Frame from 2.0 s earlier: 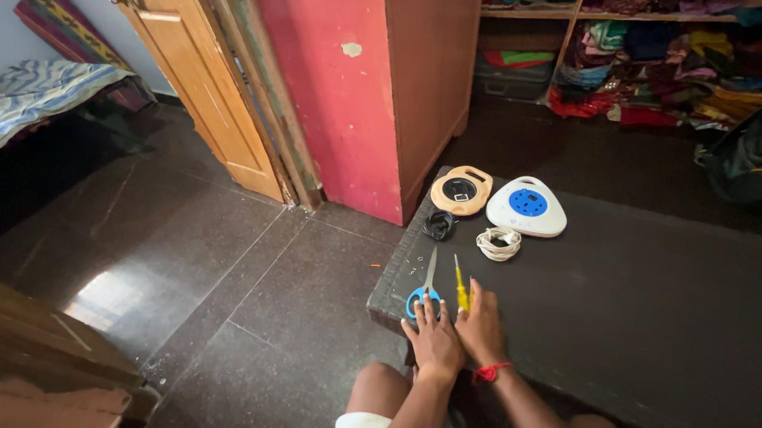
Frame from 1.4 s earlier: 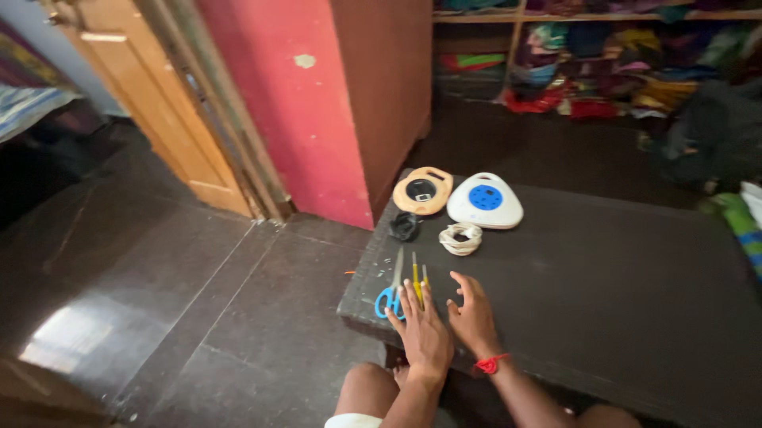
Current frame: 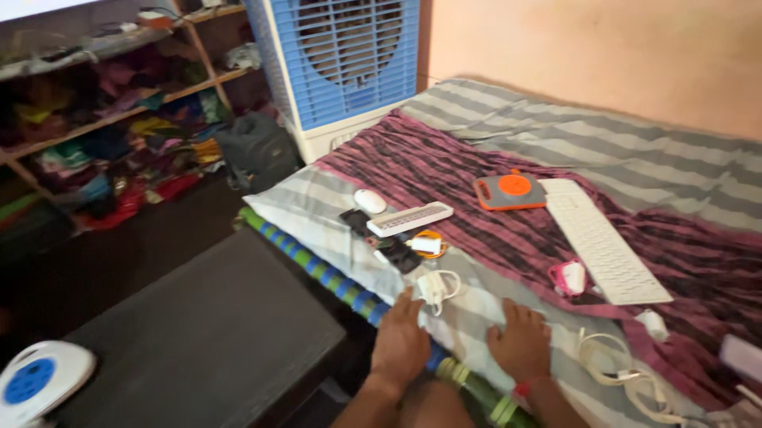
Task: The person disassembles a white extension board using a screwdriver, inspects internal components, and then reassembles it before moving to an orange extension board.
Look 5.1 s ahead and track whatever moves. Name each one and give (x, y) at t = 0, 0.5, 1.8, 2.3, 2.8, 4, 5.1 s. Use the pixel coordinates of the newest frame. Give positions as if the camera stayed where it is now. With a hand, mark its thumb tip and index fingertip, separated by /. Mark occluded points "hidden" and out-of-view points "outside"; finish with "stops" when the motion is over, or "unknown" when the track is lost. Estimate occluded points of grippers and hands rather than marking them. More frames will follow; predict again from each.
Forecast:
orange and grey extension board: (511, 191) (511, 191) (441, 291) (210, 427) outside outside outside
left hand: (422, 333)/(419, 302) (484, 319)/(485, 308) (415, 345)/(423, 318) outside outside outside outside
right hand: (493, 329)/(506, 300) (491, 294)/(499, 298) (457, 326)/(454, 313) (286, 373)/(297, 359) outside/(241, 425) outside outside

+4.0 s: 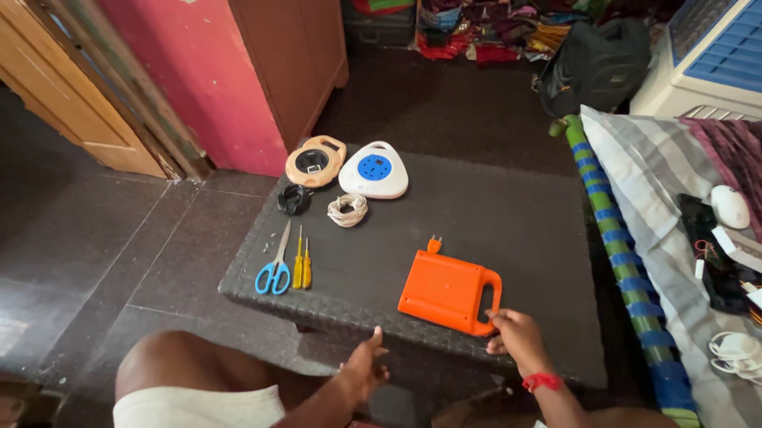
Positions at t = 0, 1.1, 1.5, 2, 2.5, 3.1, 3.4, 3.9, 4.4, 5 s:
orange and grey extension board: (448, 292) (444, 277) (436, 273) (436, 278) (436, 278) (436, 278) (436, 278) (436, 278) (436, 278) (428, 291)
longer yellow screwdriver: (298, 264) (298, 264) (298, 264) (298, 264) (298, 264) (298, 258) (330, 245) (426, 310) (471, 286) (474, 289)
left hand: (377, 331)/(387, 350) (401, 343)/(412, 361) (418, 336)/(421, 344) (323, 284)/(311, 273) (314, 282)/(312, 281) (304, 278)/(295, 273) (342, 268)/(330, 253) (407, 316)/(407, 293) (393, 321)/(395, 286) (398, 314)/(393, 308)
right hand: (495, 315)/(486, 316) (478, 297)/(496, 286) (468, 302)/(486, 274) (409, 321)/(417, 286) (405, 310)/(411, 287) (471, 301)/(464, 291) (455, 314)/(457, 284) (426, 324)/(429, 316) (472, 289)/(485, 294) (476, 292)/(465, 297)

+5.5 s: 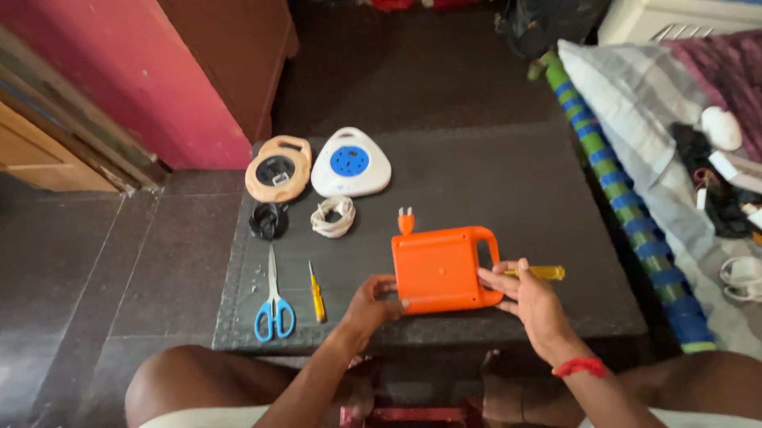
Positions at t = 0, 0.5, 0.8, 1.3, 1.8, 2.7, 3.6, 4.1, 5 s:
orange and grey extension board: (443, 270) (434, 270) (423, 282) (415, 276) (415, 276) (415, 276) (413, 272) stops
longer yellow screwdriver: (536, 272) (583, 265) (568, 267) (520, 275) (506, 275) (497, 268) (480, 265) (470, 277) (471, 279)
left hand: (406, 304)/(400, 283) (404, 310)/(402, 277) (382, 286)/(377, 264) (436, 360)/(448, 314) (436, 378)/(455, 320) (430, 345)/(437, 295) (417, 323)/(414, 275) (412, 322)/(414, 277) (428, 327)/(433, 307)
right hand: (525, 263)/(497, 272) (579, 245)/(531, 255) (541, 260)/(536, 248) (501, 270)/(500, 261) (487, 274)/(489, 264) (479, 271)/(483, 267) (468, 273)/(463, 259) (470, 260)/(470, 228) (468, 267)/(466, 248)

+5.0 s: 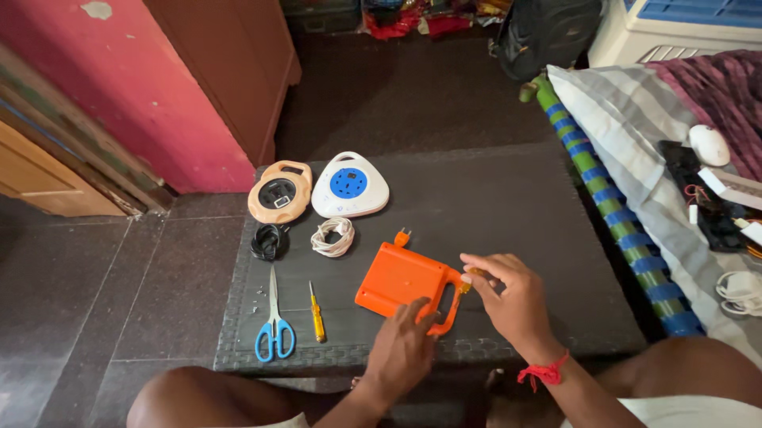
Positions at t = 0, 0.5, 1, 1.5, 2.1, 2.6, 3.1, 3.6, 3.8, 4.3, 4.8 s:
orange and grey extension board: (407, 285) (404, 277) (431, 282) (459, 279) (451, 283) (459, 271) stops
longer yellow screwdriver: (467, 285) (460, 289) (434, 304) (431, 292) (434, 282) (430, 285) (429, 288) (428, 290) (433, 283) (434, 281) (433, 288)
left hand: (430, 336)/(434, 315) (425, 328)/(416, 297) (388, 295)/(381, 279) (410, 315)/(406, 296) (412, 316)/(407, 301) (405, 324)/(416, 307) (401, 320)/(412, 305) (420, 321)/(423, 301) (425, 329)/(423, 301) (431, 335)/(427, 304) (428, 339)/(440, 313)
right hand: (466, 274)/(462, 256) (469, 280)/(454, 265) (444, 298)/(431, 284) (445, 291)/(434, 273) (448, 279)/(439, 257) (443, 278)/(436, 262) (443, 281)/(430, 266) (442, 283)/(428, 261) (450, 277)/(431, 255) (452, 276)/(431, 250) (449, 280)/(428, 261)

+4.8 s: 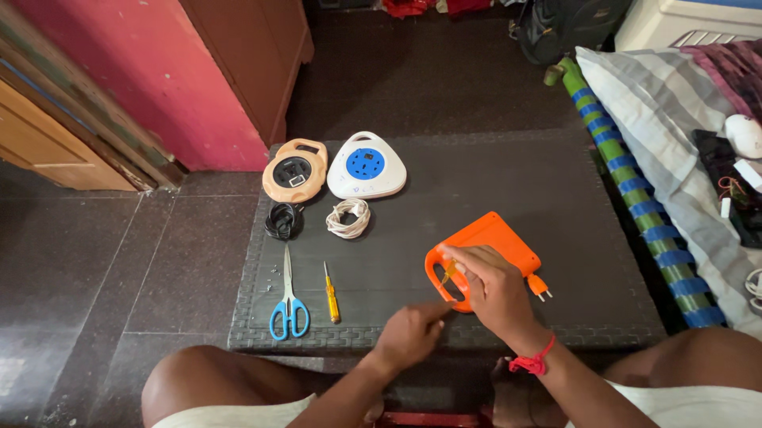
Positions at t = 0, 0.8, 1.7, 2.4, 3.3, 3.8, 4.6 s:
longer yellow screwdriver: (450, 272) (455, 286) (454, 289) (464, 274) (469, 281) (514, 269) (480, 266)
left hand: (440, 323)/(453, 297) (455, 343)/(467, 322) (421, 300)/(425, 288) (437, 320)/(439, 317) (444, 318)/(439, 314) (451, 306)/(444, 293) (350, 265)/(353, 261)
right hand: (467, 265)/(446, 245) (468, 270)/(446, 247) (453, 280)/(441, 271) (469, 266)/(460, 250) (480, 266)/(466, 251) (533, 248)/(524, 239) (506, 247)/(501, 242)

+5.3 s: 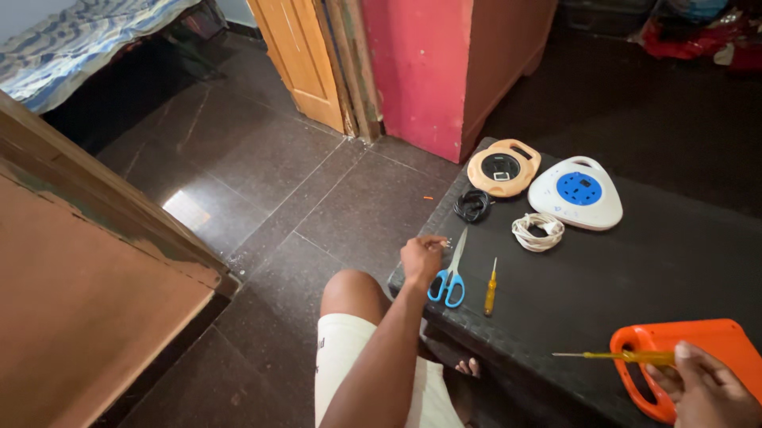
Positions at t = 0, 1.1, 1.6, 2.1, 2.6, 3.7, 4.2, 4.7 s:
orange and grey extension board: (688, 363) (688, 363) (688, 363) (686, 379) (639, 354) (610, 347) (629, 376) (628, 404)
longer yellow screwdriver: (631, 357) (727, 380) outside (748, 427) (701, 419) (686, 405) (694, 369) (666, 365)
left hand: (437, 243)/(441, 235) (489, 309)/(469, 282) (574, 382)/(568, 347) (592, 392)/(581, 337) (583, 361)/(580, 377) (576, 332)/(561, 290) (588, 358)/(582, 327) (597, 376)/(593, 344)
right hand: (685, 348)/(680, 354) outside/(757, 419) outside outside (746, 374)/(711, 381) (694, 360)/(670, 377) (701, 370)/(697, 352) (659, 364)/(672, 353)

